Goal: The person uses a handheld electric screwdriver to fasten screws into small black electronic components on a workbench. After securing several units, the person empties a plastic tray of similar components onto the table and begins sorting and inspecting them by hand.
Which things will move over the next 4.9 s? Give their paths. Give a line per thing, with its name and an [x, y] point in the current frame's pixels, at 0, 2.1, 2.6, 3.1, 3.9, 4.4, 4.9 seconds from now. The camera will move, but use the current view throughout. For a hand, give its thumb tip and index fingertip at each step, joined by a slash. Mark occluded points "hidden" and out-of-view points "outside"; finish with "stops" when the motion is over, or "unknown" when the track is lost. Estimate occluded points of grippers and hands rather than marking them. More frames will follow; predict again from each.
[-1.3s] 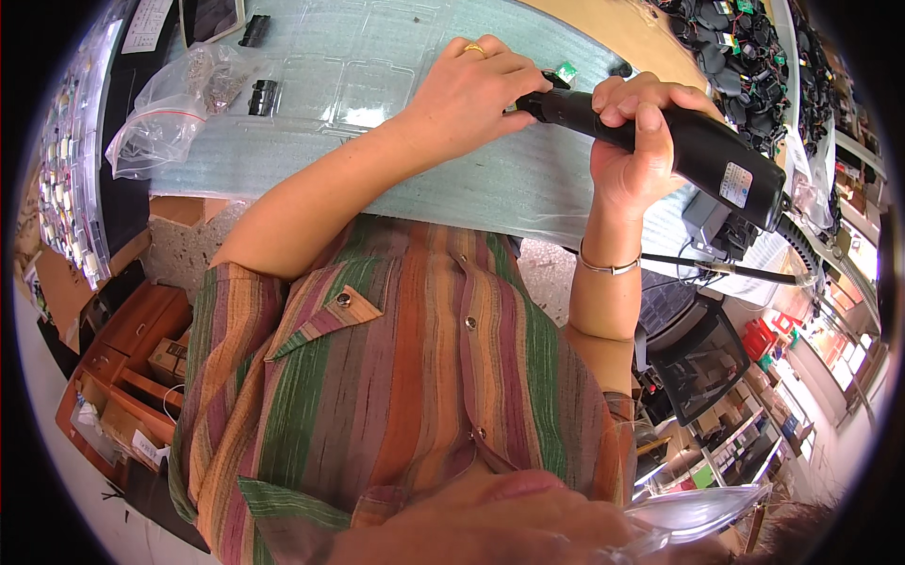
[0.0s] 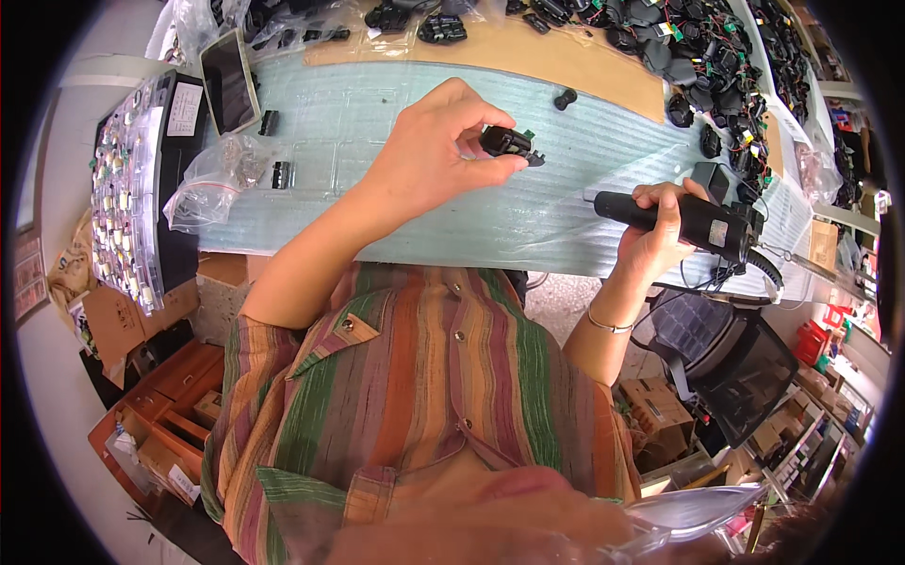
black electric screwdriver: [676, 220] [699, 282] [699, 282] hidden hidden hidden hidden
clear plastic compartment tray: [124, 198] [124, 198] [124, 198] [124, 198] [128, 202] [120, 209] [107, 213]
batch of wired circuit boards and motors: [122, 198] [122, 198] [122, 198] [122, 198] [127, 205] [119, 211] [107, 215]
right hand: [665, 190]/[689, 180] [560, 288]/[595, 293] [344, 173]/[348, 146] [198, 156]/[187, 143] [161, 74]/[175, 58] [129, 127]/[136, 119] [125, 144]/[119, 112]

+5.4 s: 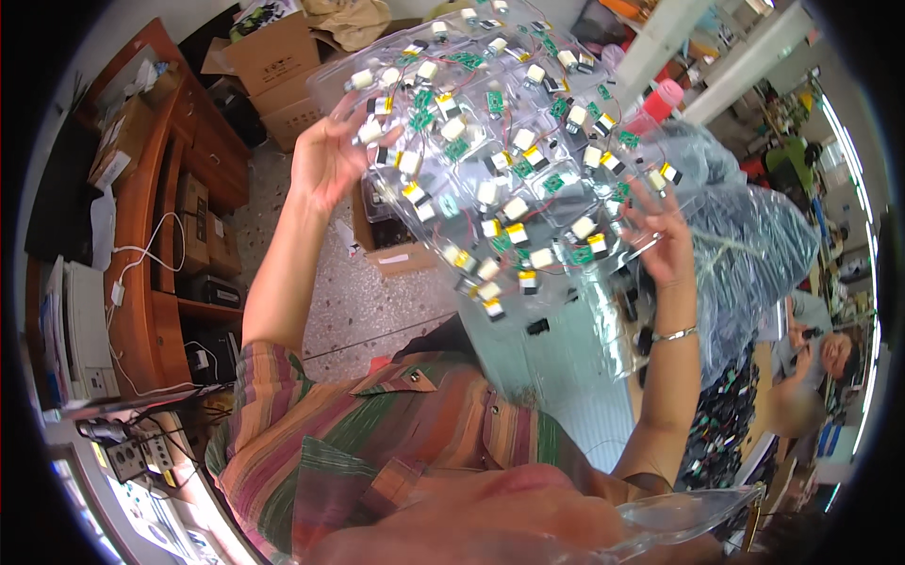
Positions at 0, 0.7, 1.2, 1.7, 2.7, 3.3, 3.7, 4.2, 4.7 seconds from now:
clear plastic compartment tray: [502, 155] [588, 234] [602, 242] [635, 208] [643, 231] [673, 251] [694, 279] [707, 375] [706, 503]
batch of wired circuit boards and motors: [502, 155] [580, 237] [588, 245] [608, 257] [578, 315] stops
left hand: [352, 123]/[366, 90] [487, 259]/[487, 211] [498, 290]/[507, 251] [502, 282]/[519, 253] [495, 251]/[495, 220] [498, 231]/[499, 207] [518, 271]/[523, 252] [640, 301]/[630, 310] [612, 356]/[627, 341]
right hand: [655, 222]/[651, 169] [722, 223]/[723, 199] [720, 208]/[719, 182] [731, 222]/[731, 196] [781, 254]/[795, 216] [804, 276]/[821, 243] [809, 360]/[837, 335] [761, 470]/[802, 462] outside

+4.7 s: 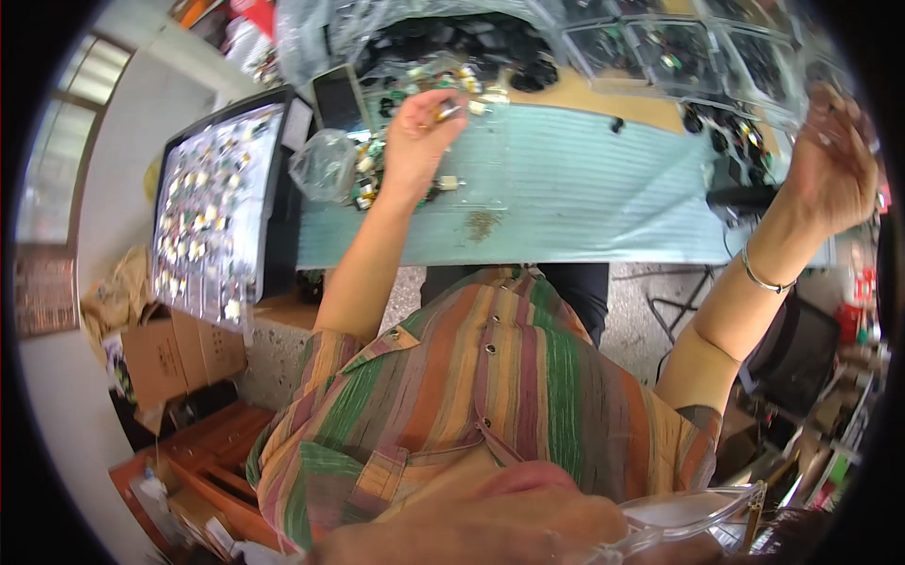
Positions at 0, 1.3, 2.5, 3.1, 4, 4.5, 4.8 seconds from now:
clear plastic compartment tray: [700, 59] [743, 302] hidden hidden hidden hidden hidden
small black plastic piece: hidden hidden hidden [378, 113] [382, 106] [378, 101] [483, 112]
left hand: [457, 120]/[447, 98] [424, 95]/[419, 84] [485, 179]/[473, 145] [305, 395]/[300, 325] [377, 117]/[370, 114] [378, 109]/[373, 96] [469, 124]/[471, 112]

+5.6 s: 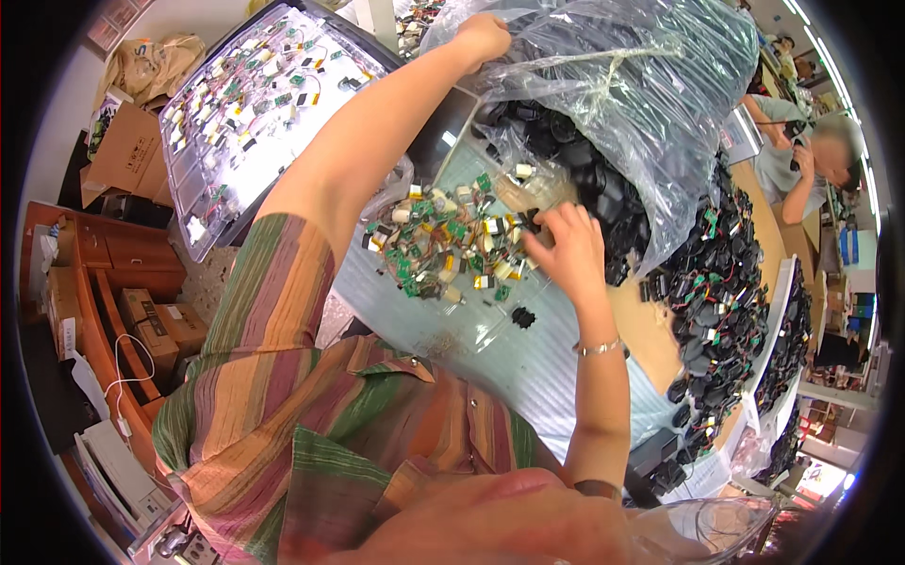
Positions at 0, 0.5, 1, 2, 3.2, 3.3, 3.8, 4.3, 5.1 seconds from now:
handful of black plastic covers: hidden [494, 42] [496, 49] [567, 187] [502, 316] stops
round black plastic housing: hidden hidden hidden [573, 220] [573, 220] [573, 220] [513, 204] [418, 216] [451, 237]
green circuit board with motor and battery: hidden hidden hidden hidden hidden hidden hidden [525, 237] [573, 235]
left hand: [504, 41]/[500, 29] [506, 69]/[487, 42] [496, 70]/[475, 34] [586, 134]/[606, 80] [506, 267]/[529, 240] [514, 255]/[531, 229] [514, 199]/[522, 182] [434, 221]/[439, 192] [464, 251]/[479, 233]
right hand: [533, 234]/[544, 224] [501, 38]/[501, 33] [495, 28]/[503, 27] unknown

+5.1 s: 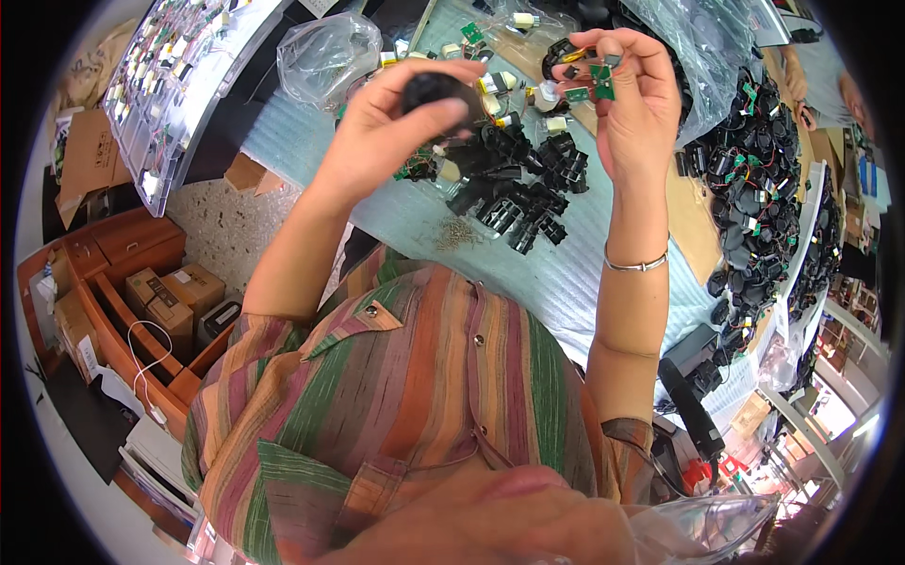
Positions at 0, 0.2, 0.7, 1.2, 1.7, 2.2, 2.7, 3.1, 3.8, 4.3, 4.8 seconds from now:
round black plastic housing: [438, 102] [514, 132] [466, 96] [483, 122] [469, 95] [455, 87] [487, 68] [552, 164] [587, 226] [595, 232] [571, 221]
green circuit board with motor and battery: [597, 81] [564, 89] [533, 112] [539, 128] [551, 137] [559, 129] [553, 113] [604, 211] [592, 250] [603, 253] [580, 244]
left hand: [455, 110]/[471, 84] [530, 143]/[555, 116] [480, 98]/[501, 79] [509, 124]/[520, 106] [490, 91]/[502, 75] [485, 86]/[491, 65] [516, 71]/[559, 52] [583, 179]/[602, 171] [578, 249]/[608, 205] [591, 257]/[610, 216] [579, 239]/[583, 202]
right hand: [604, 51]/[593, 40] [569, 53]/[561, 40] [562, 92]/[549, 62] [537, 140]/[542, 65] [554, 123]/[572, 68] [572, 111]/[576, 74] [538, 125]/[535, 71] [680, 221]/[684, 180] [579, 263]/[611, 249] [588, 257]/[624, 258] [569, 249]/[598, 245]

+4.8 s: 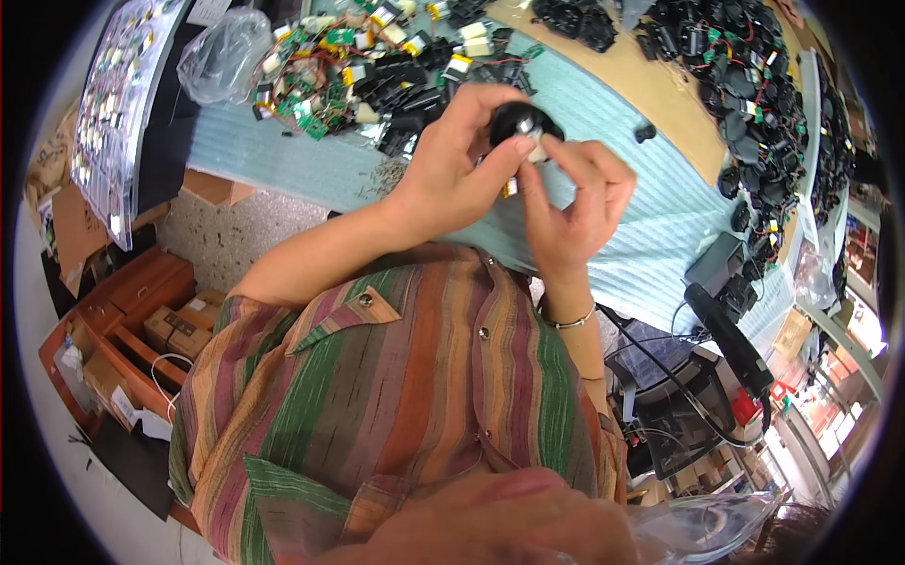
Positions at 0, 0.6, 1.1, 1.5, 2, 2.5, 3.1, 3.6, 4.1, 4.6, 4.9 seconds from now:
round black plastic housing: [525, 131] [508, 33] [480, 45] [480, 39] [526, 102] [564, 124] [541, 131] [556, 165] [601, 157] stops
green circuit board with motor and battery: [532, 150] [524, 48] [520, 55] [521, 55] [528, 103] hidden hidden hidden [570, 166] stops
small black plastic motor cover: hidden [473, 168] [500, 177] [496, 171] [554, 122] [568, 133] [553, 133] [565, 169] [603, 161] stops
left hand: [524, 142]/[517, 99] [502, 22]/outside [453, 28]/[461, 16] [457, 27]/[463, 12] [517, 100]/[524, 69] [540, 122]/[559, 94] [550, 155]/[552, 106] [548, 197]/[568, 137] [327, 243]/[331, 236] [314, 239]/[316, 245] [307, 217]/[307, 232]
right hand: [522, 160]/[549, 142] [470, 185]/[468, 150] [521, 167]/[524, 142] [507, 187]/[497, 154] [546, 143]/[575, 107] [549, 146]/[599, 138] [531, 162]/[578, 143] [554, 192]/[593, 154] [619, 125]/[625, 111] [581, 43]/[606, 27] [586, 46]/[622, 37]

